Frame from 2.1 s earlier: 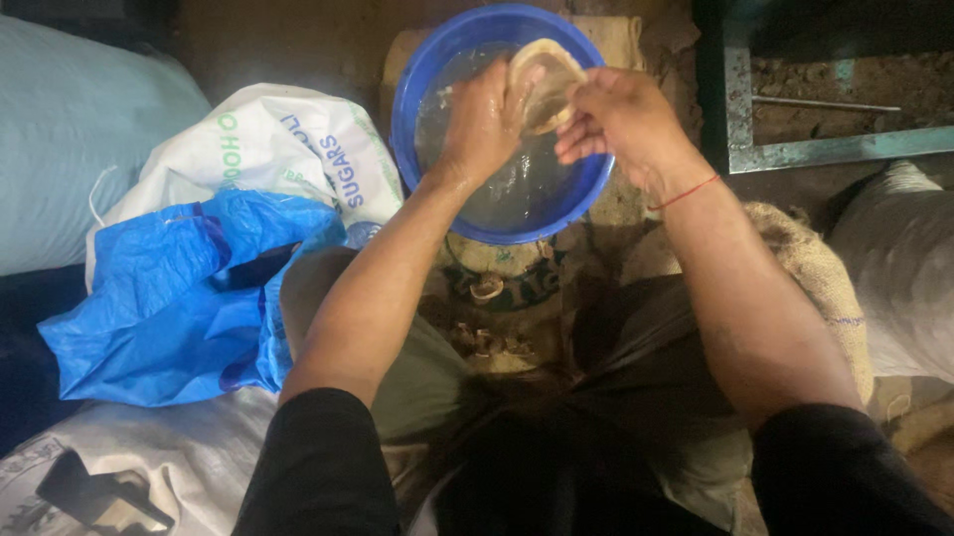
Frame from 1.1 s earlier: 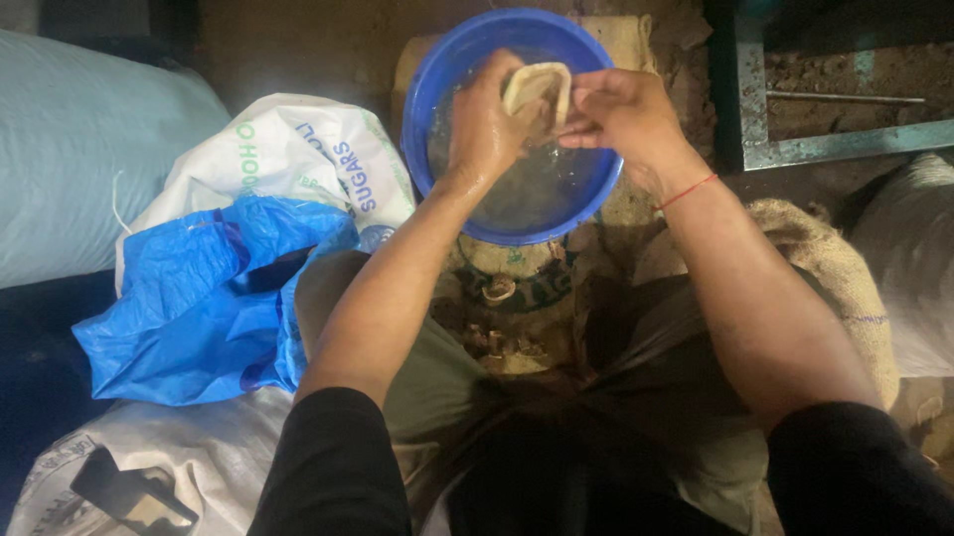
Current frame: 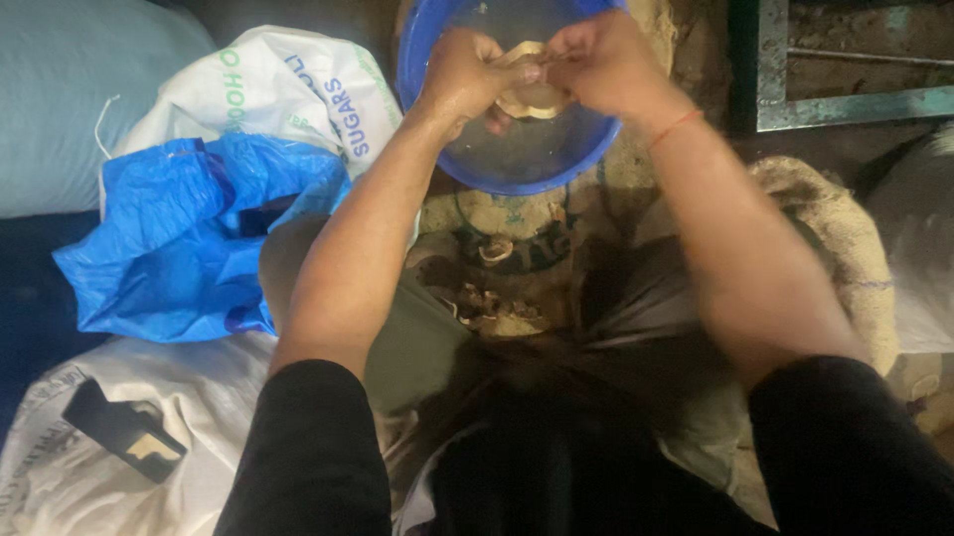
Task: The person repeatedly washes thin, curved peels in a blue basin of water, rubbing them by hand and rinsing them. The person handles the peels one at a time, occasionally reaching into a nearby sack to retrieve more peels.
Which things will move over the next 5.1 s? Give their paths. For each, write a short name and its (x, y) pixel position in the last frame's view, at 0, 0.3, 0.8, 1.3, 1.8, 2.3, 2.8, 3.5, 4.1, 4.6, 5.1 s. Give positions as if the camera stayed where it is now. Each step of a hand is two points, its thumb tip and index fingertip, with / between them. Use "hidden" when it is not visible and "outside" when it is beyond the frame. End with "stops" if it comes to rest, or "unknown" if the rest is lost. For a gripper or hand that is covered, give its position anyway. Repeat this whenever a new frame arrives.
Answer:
jagged brown coconut piece: (531, 82) (530, 84) (535, 60) (527, 48) (541, 57) (543, 60) (525, 53) (539, 57) (529, 49) (538, 59) (547, 71)
left hand: (528, 71)/(509, 79) (512, 80)/(529, 61) (529, 77)/(558, 63) (475, 16)/(528, 13) (495, 21)/(540, 5) (498, 20)/(529, 3) outside outside/(556, 19) outside/(536, 1) outside/(546, 11) (504, 18)/(553, 24)
right hand: (547, 74)/(541, 67) (540, 71)/(556, 73) (539, 52)/(549, 59) (505, 77)/(513, 52) (538, 54)/(541, 47) (533, 62)/(539, 59) (533, 70)/(528, 66) (521, 89)/(524, 75) (522, 89)/(520, 78) (527, 88)/(522, 79) (541, 86)/(538, 84)

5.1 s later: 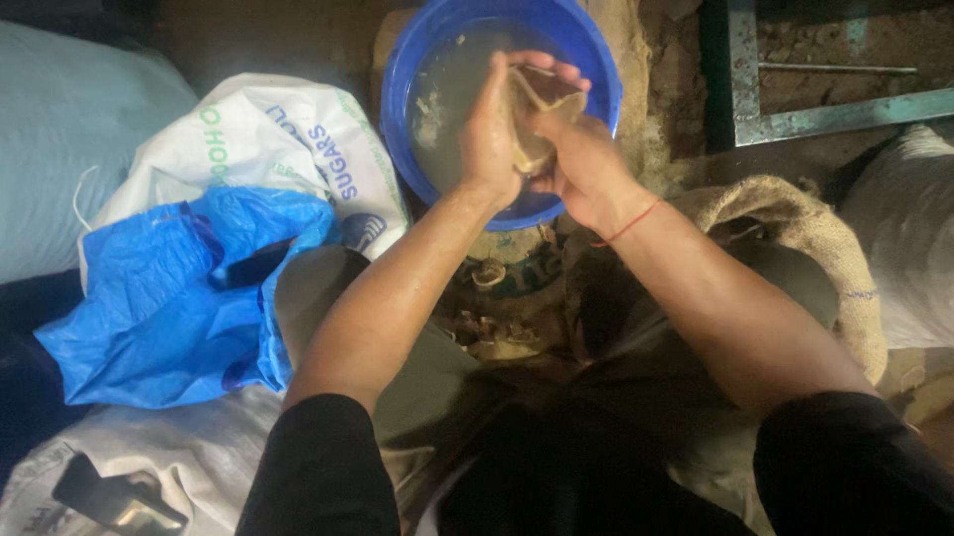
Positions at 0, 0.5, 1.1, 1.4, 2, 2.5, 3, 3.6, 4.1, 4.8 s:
jagged brown coconut piece: (540, 112) (545, 120) (545, 127) (540, 127) (531, 134) (536, 142) (535, 155) (545, 156) (542, 150) (540, 140)
left hand: (493, 63)/(543, 68) (502, 66)/(550, 68) (517, 71)/(547, 75) (511, 65)/(541, 75) (536, 122)/(538, 84) (536, 117)/(548, 104) (527, 120)/(550, 117) (523, 98)/(562, 121) (529, 92)/(569, 122) (518, 85)/(549, 99)
right hand: (534, 127)/(530, 121) (537, 130)/(537, 121) (544, 142)/(546, 130) (545, 135)/(589, 130) (545, 151)/(580, 157) (548, 148)/(584, 162) (543, 146)/(587, 164) (544, 139)/(577, 65) (543, 142)/(566, 70) (548, 127)/(587, 49)

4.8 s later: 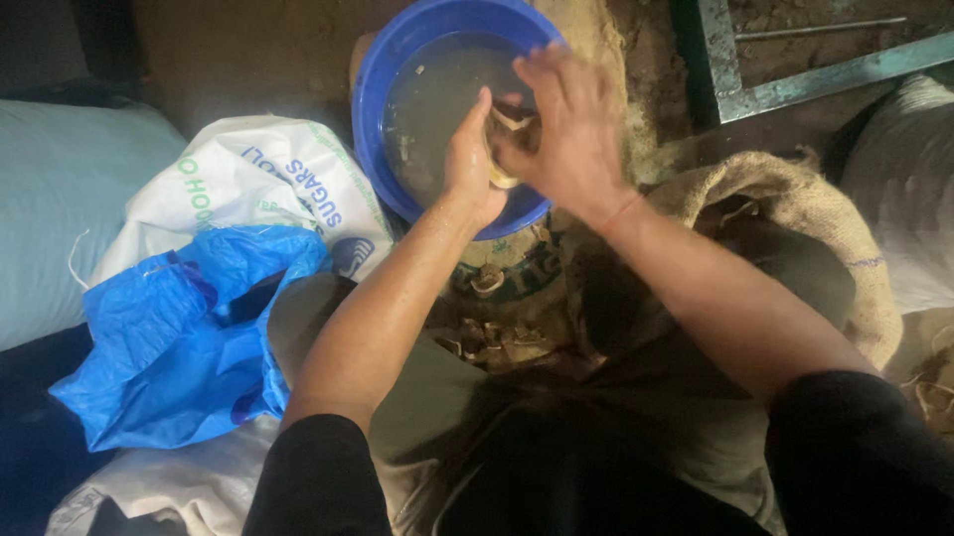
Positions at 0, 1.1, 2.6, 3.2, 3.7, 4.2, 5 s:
jagged brown coconut piece: (507, 146) (505, 139) (462, 134) (470, 104) (470, 90) (486, 85) (475, 94)
left hand: (479, 94)/(512, 102) (485, 91)/(482, 83) (481, 147)/(461, 122) (482, 109)/(477, 94) (467, 95)/(432, 55) (479, 106)/(475, 55) (442, 69)/(476, 59)
right hand: (511, 132)/(534, 51) (521, 152)/(522, 62) (520, 134)/(520, 130) (544, 121)/(529, 117) (530, 121)/(513, 109) (499, 101)/(488, 81) (477, 107)/outside

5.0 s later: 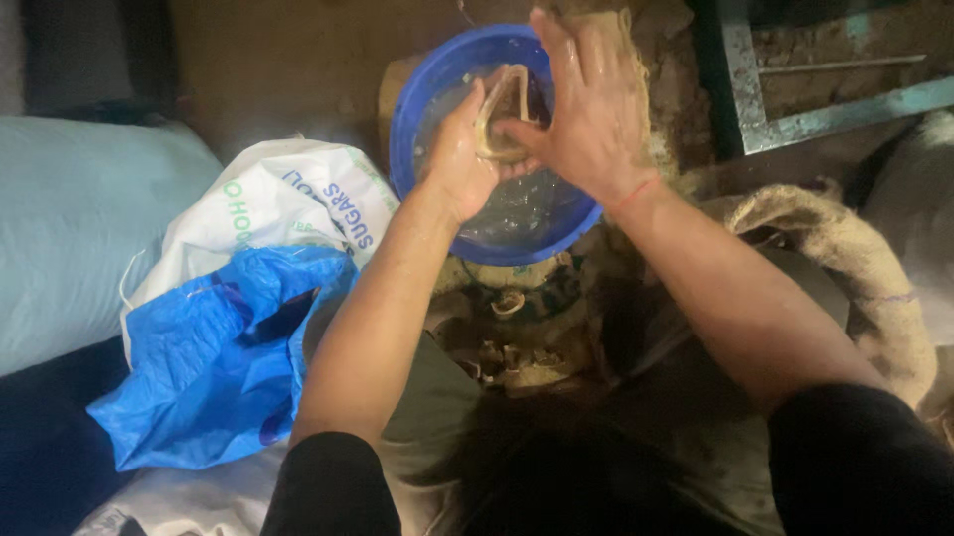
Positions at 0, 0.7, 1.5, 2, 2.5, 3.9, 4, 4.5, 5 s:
jagged brown coconut piece: (507, 113) (508, 119) (514, 126) (492, 121) (504, 122) (505, 133) (509, 133) stops
left hand: (475, 89)/(507, 80) (477, 88)/(513, 83) (487, 92)/(521, 97) (452, 64)/(495, 70) (462, 67)/(503, 76) (476, 84)/(504, 85) (477, 82)/(502, 86) (478, 83)/(502, 86) (476, 92)/(503, 103)
right hand: (509, 126)/(541, 22) (515, 115)/(526, 38) (521, 91)/(534, 28) (522, 128)/(540, 110) (512, 129)/(548, 140) (521, 146)/(556, 154) (516, 160)/(559, 170) (512, 160)/(549, 166) (532, 131)/(542, 129)

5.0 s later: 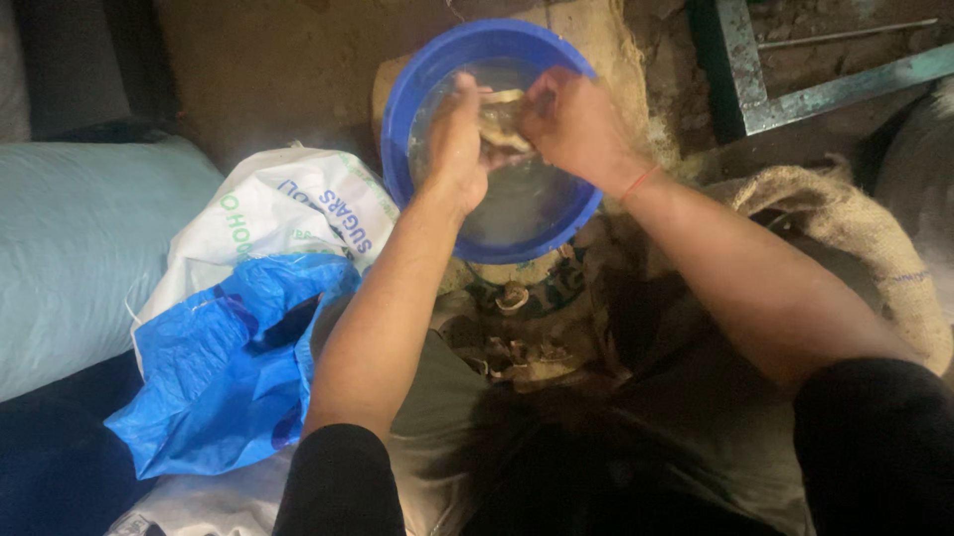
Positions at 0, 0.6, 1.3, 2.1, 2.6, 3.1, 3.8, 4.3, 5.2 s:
jagged brown coconut piece: (504, 121) (515, 124) (522, 142) (521, 215) hidden hidden hidden (535, 90) hidden
left hand: (462, 81)/(491, 91) (488, 80)/(511, 98) (500, 90)/(519, 114) (514, 187)/(513, 176) (493, 182)/(481, 172) (531, 169)/(517, 158) (531, 169)/(516, 156) (500, 184)/(486, 171) (480, 223)/(468, 212)
right hand: (521, 119)/(532, 115) (520, 120)/(532, 123) (523, 130)/(541, 120) (522, 195)/(518, 189) (535, 161)/(531, 157) (490, 176)/(488, 171) (487, 182)/(497, 162) (520, 158)/(524, 59) (766, 337)/(772, 301)

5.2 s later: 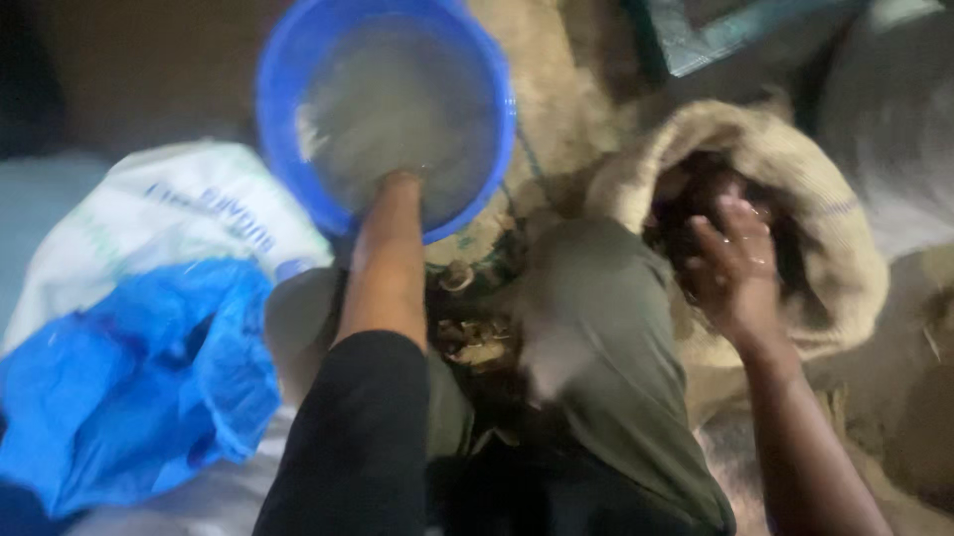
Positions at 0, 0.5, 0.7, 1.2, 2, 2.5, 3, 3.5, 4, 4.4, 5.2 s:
round cup-shaped coconut piece: hidden hidden (434, 125) (296, 49) (347, 90) (349, 112) (352, 62) (356, 65) (352, 75) (361, 57) (367, 79)
left hand: (416, 187)/(402, 178) (439, 158)/(426, 149) (442, 98)/(427, 86) (221, 2)/(310, 15) (292, 3)/(361, 45) (305, 8)/(395, 71) outside/(369, 23) (280, 1)/(366, 21) (289, 2)/outside (309, 8)/(357, 25) (305, 20)/(372, 60)
right hand: (696, 257)/(697, 219) (558, 19)/outside (341, 9)/outside (356, 41)/outside (332, 57)/(339, 33) (356, 78)/(338, 58) (347, 42)/(363, 22) (356, 25)/(364, 12) (373, 56)/(363, 54) (353, 23)/(360, 6) (381, 88)/(403, 84)

